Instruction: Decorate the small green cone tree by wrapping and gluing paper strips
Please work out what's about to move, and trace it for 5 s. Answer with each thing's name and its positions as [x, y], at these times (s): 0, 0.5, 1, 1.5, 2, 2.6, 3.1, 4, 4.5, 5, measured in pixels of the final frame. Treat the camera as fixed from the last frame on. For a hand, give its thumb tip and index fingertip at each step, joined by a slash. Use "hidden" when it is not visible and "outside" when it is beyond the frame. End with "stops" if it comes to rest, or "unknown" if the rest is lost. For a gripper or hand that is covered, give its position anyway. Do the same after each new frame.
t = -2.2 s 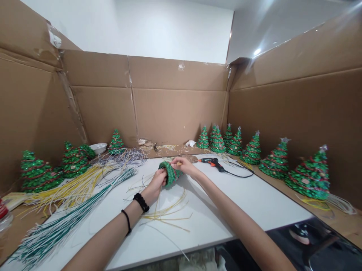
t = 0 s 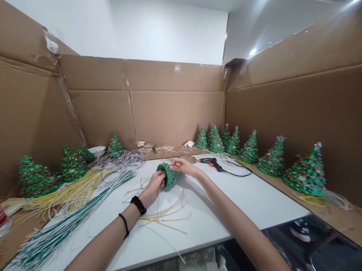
wooden-handled awl: [178, 164] [178, 164] [193, 159] [192, 155] [192, 161] [189, 166] stops
white paper strip: [158, 203] [158, 202] [157, 201] [157, 200] [157, 198] [152, 197] stops
left hand: [170, 174]/[166, 177] [169, 175]/[164, 176] [165, 166]/[164, 174] stops
right hand: [170, 168]/[172, 168] [169, 165]/[171, 168] [179, 150]/[184, 162] [179, 150]/[182, 164] [177, 155]/[182, 170] [173, 158]/[178, 173] [174, 158]/[178, 173] [172, 159]/[175, 177] stops

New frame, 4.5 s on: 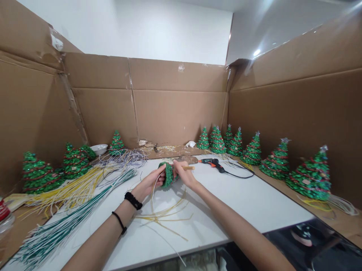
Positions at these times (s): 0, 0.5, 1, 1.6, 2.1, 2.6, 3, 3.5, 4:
wooden-handled awl: [189, 168] [189, 168] [190, 165] [190, 165] [200, 161] [189, 165] [186, 166] [182, 168] [177, 171]
white paper strip: [152, 196] [152, 196] [152, 196] [152, 196] [152, 194] [156, 169] [156, 164] hidden hidden
left hand: [167, 165]/[163, 175] [168, 166]/[164, 173] [168, 165]/[163, 175] [168, 165]/[164, 173] [168, 165]/[162, 173] [156, 163]/[154, 169] [159, 163]/[156, 170] [163, 164]/[165, 167] [160, 166]/[162, 169]
right hand: [173, 159]/[177, 177] [173, 159]/[176, 176] [174, 157]/[178, 175] [174, 158]/[179, 175] [187, 151]/[186, 162] [177, 159]/[176, 165] [175, 161]/[175, 165] [188, 156]/[184, 152] [174, 165]/[171, 167]

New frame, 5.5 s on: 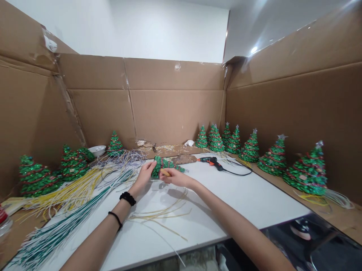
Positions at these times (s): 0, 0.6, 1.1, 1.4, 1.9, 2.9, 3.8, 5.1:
wooden-handled awl: [165, 173] [169, 165] [172, 161] [173, 160] [174, 160] [192, 155] [186, 153] [207, 154]
white paper strip: hidden hidden [164, 163] [164, 165] [165, 165] [175, 159] [171, 160] [183, 158]
left hand: [157, 162]/[158, 166] [151, 165]/[152, 164] [162, 163]/[162, 163] [164, 165]/[163, 167] [165, 165]/[163, 168] [172, 165]/[172, 168] [170, 169]/[170, 171] [170, 167]/[167, 172]
right hand: [159, 179]/[163, 179] [164, 170]/[168, 173] [166, 165]/[169, 168] [167, 167]/[169, 169] [167, 168]/[169, 170] [180, 149]/[179, 152] [175, 155]/[177, 155] [196, 148]/[197, 148]

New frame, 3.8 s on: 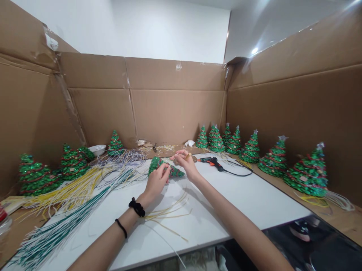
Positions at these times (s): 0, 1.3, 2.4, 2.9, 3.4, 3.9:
wooden-handled awl: [186, 154] [208, 154] [175, 167] stops
white paper strip: [171, 160] [183, 159] [167, 164] [168, 166] [166, 166] [167, 169]
left hand: [170, 169]/[170, 171] [171, 167]/[168, 172] [165, 165]/[166, 169] [166, 167]/[167, 171] [165, 165]/[165, 173] [158, 163]/[157, 179]
right hand: [175, 155]/[178, 155] [197, 148]/[198, 148] [171, 164]/[172, 169] [168, 164]/[170, 169] [168, 165]/[171, 169] [168, 168]/[172, 172]

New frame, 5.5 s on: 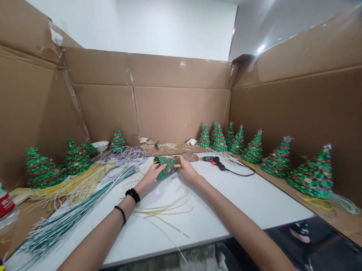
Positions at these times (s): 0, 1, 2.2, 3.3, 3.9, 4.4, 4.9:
left hand: [167, 165]/[168, 169] [164, 160]/[169, 169] [165, 162]/[164, 172] [164, 162]/[158, 175] [164, 163]/[160, 172] [161, 161]/[161, 169] [159, 163]/[157, 172]
right hand: [182, 168]/[176, 163] [184, 169]/[178, 167] [183, 169]/[178, 170] stops

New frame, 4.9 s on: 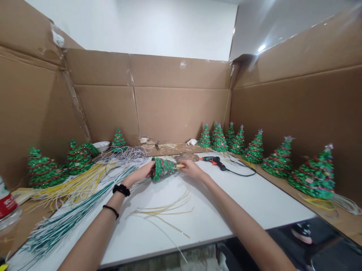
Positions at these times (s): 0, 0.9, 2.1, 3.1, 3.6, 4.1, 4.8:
wooden-handled awl: [180, 166] [170, 173] [215, 160] [198, 159] stops
black and orange glue gun: [214, 160] [214, 160] [211, 158] [187, 156] stops
left hand: [159, 164]/[157, 172] [158, 170]/[162, 170] [161, 174]/[162, 176] stops
right hand: [180, 169]/[181, 171] [176, 170]/[174, 169] [211, 162]/[220, 161] [190, 160]/[189, 153] stops

